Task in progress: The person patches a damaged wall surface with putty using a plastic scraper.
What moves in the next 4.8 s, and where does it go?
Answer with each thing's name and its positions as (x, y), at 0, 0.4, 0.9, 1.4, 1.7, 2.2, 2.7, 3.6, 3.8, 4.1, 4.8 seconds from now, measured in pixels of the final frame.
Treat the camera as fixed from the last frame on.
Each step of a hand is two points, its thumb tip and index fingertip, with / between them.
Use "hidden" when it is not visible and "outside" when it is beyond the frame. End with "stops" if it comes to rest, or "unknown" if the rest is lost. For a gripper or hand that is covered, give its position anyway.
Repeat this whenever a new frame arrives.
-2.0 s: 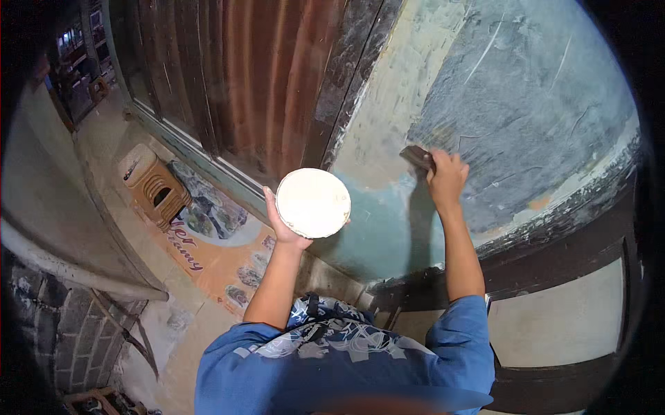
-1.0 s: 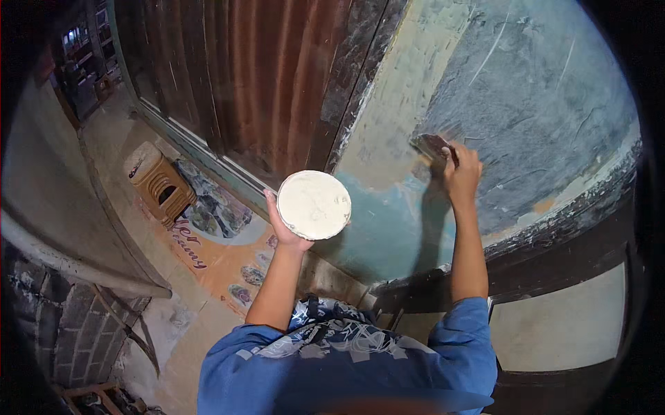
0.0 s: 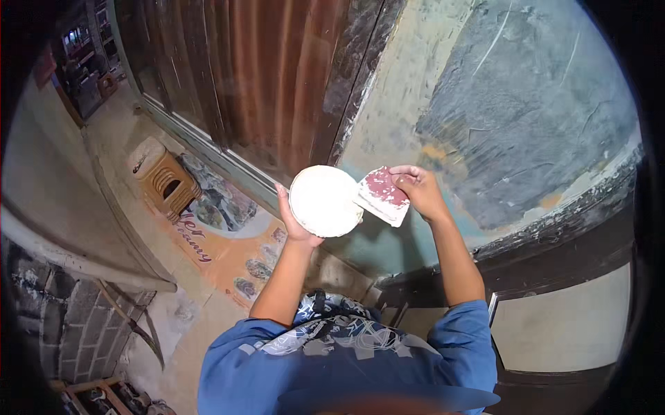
round tub of white putty: (325, 201) (320, 202) (323, 197) (323, 190) (320, 189) (317, 189) (315, 188) (308, 195) stops
maroon plastic scraper: (382, 195) (384, 190) (445, 150) (433, 142) (431, 142) (430, 143) (437, 131) (443, 136) (431, 148) (431, 143) (438, 121)
left hand: (274, 186)/(321, 171) (269, 189)/(315, 173) (274, 183)/(317, 168) (274, 178)/(315, 163) (271, 178)/(313, 162) (269, 178)/(310, 162) (266, 179)/(305, 162) (259, 186)/(304, 168) (259, 188)/(301, 170) stops
right hand: (393, 179)/(390, 168) (397, 176)/(393, 169) (457, 151)/(453, 142) (449, 146)/(450, 134) (451, 147)/(450, 134) (447, 148)/(447, 136) (456, 138)/(456, 126) (456, 143)/(458, 134) (450, 150)/(450, 139) (450, 148)/(448, 135) (454, 129)/(454, 118)

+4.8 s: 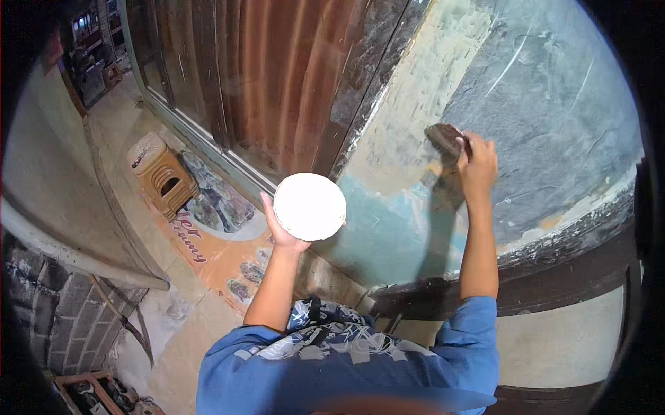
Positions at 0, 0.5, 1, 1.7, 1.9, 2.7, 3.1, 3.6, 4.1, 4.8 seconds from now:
round tub of white putty: (310, 206) (306, 206) (307, 213) (310, 215) (319, 216) (363, 215) (370, 216) (367, 213) (357, 209) (350, 210)
maroon plastic scraper: (447, 139) (446, 143) (433, 164) (457, 142) (433, 172) (414, 214) (418, 213) (460, 147) (450, 143) (458, 133)
left hand: (259, 195)/(304, 177) (255, 196)/(297, 178) (257, 200)/(301, 183) (259, 203)/(302, 186) (269, 201)/(313, 186) (316, 193)/(364, 184) (327, 192)/(372, 187) (322, 194)/(364, 183) (309, 195)/(350, 180) (302, 199)/(343, 182)
right hand: (462, 147)/(462, 137) (464, 150)/(463, 139) (452, 168)/(451, 157) (472, 142)/(475, 138) (456, 161)/(458, 151) (422, 199)/(421, 194) (431, 199)/(430, 190) (472, 148)/(473, 139) (465, 144)/(467, 135) (470, 134)/(473, 127)

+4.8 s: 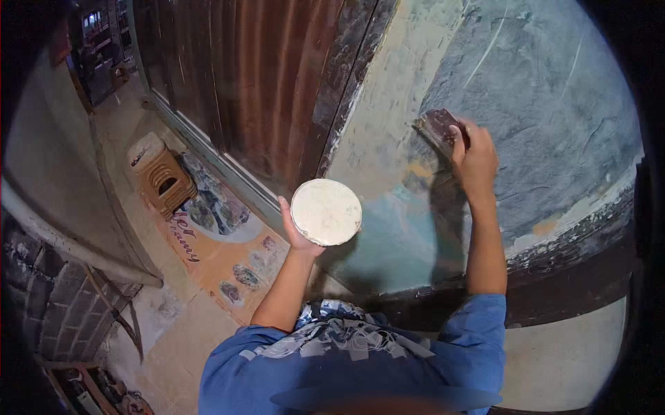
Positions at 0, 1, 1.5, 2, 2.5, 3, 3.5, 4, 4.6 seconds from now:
round tub of white putty: (326, 212) (323, 210) (317, 213) (313, 215) (316, 218) (326, 220) (326, 212) (334, 209) (330, 203)
maroon plastic scraper: (439, 131) (417, 152) (429, 140) (449, 122) (466, 119) (382, 214) (389, 205) (417, 159) (452, 120)
left hand: (277, 199)/(321, 183) (273, 200)/(312, 182) (268, 202)/(309, 184) (264, 204)/(307, 185) (267, 205)/(312, 188) (277, 202)/(322, 191) (277, 190)/(325, 183) (289, 184)/(334, 179) (284, 178)/(330, 173)
right hand: (452, 131)/(456, 124) (436, 145)/(439, 138) (446, 138)/(449, 131) (462, 125)/(467, 121) (481, 119)/(485, 116) (397, 195)/(395, 193) (404, 192)/(402, 190) (440, 154)/(441, 151) (469, 121)/(473, 114)

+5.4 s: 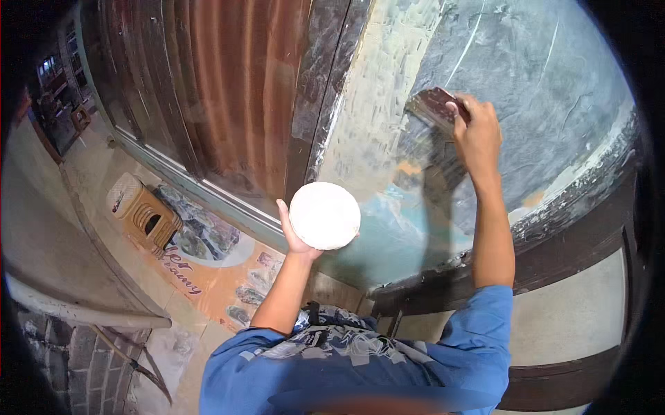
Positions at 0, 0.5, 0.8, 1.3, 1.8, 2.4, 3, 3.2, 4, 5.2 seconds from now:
round tub of white putty: (324, 216) (323, 214) (321, 215) (315, 217) (314, 215) (311, 217) (313, 218) (314, 220) (309, 226) (332, 236)
maroon plastic scraper: (433, 109) (429, 125) (437, 111) (428, 122) (429, 128) (432, 113) (431, 120) (433, 117) (438, 123) (379, 241)
left hand: (275, 201)/(320, 185) (274, 200)/(318, 186) (275, 201)/(318, 186) (267, 205)/(307, 189) (265, 203)/(308, 187) (263, 205)/(307, 188) (264, 208)/(304, 191) (266, 207)/(307, 191) (261, 214)/(304, 198) (287, 218)/(330, 208)
right hand: (456, 112)/(455, 102) (446, 122)/(448, 113) (456, 110)/(458, 103) (447, 118)/(451, 111) (445, 120)/(448, 113) (450, 112)/(452, 105) (448, 115)/(451, 108) (451, 116)/(454, 109) (459, 121)/(459, 121) (392, 227)/(389, 220)

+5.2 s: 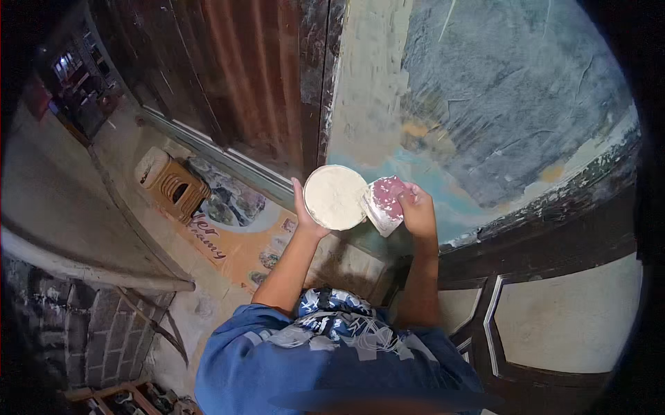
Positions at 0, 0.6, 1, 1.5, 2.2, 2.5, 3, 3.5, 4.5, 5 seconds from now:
round tub of white putty: (336, 197) (355, 216) (362, 218) (365, 221) (334, 230) (335, 227) (336, 226) (339, 226) (335, 228) (330, 230)
maroon plastic scraper: (384, 204) (405, 217) (411, 210) (415, 156) (392, 164) (393, 165) (394, 165) (390, 173) (395, 165) (395, 163)
left hand: (291, 179)/(335, 170) (310, 204)/(351, 189) (316, 204)/(360, 190) (321, 208)/(365, 195) (289, 225)/(328, 204) (288, 223)/(325, 202) (291, 221)/(329, 201) (294, 221)/(332, 201) (291, 225)/(327, 203) (286, 228)/(320, 206)
right hand: (398, 190)/(395, 184) (420, 203)/(418, 197) (429, 197)/(426, 198) (428, 157)/(430, 150) (401, 166)/(405, 163) (402, 165)/(408, 165) (402, 168)/(407, 167) (398, 172)/(405, 171) (404, 168)/(411, 168) (403, 168)/(408, 167)

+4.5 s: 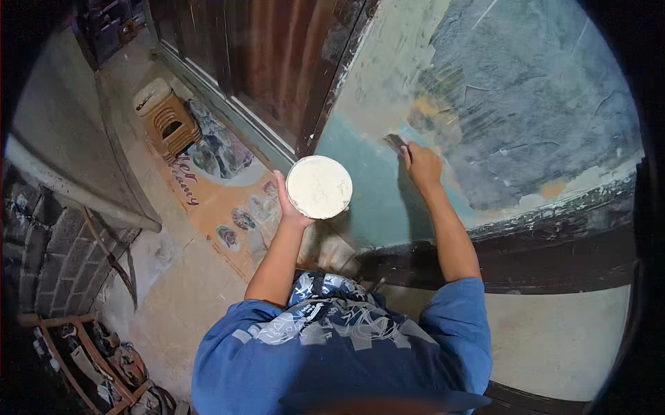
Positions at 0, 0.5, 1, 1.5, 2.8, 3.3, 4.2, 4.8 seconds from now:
maroon plastic scraper: (396, 144) (397, 141) (403, 142) (371, 182) (397, 141) (401, 135) (398, 141) (373, 178)
right hand: (404, 149)/(411, 151) (403, 148)/(408, 149) (410, 147)/(415, 144) (382, 171)/(381, 171) (406, 145)/(413, 147) (408, 140)/(415, 143) (405, 147)/(412, 149) (388, 166)/(388, 168)

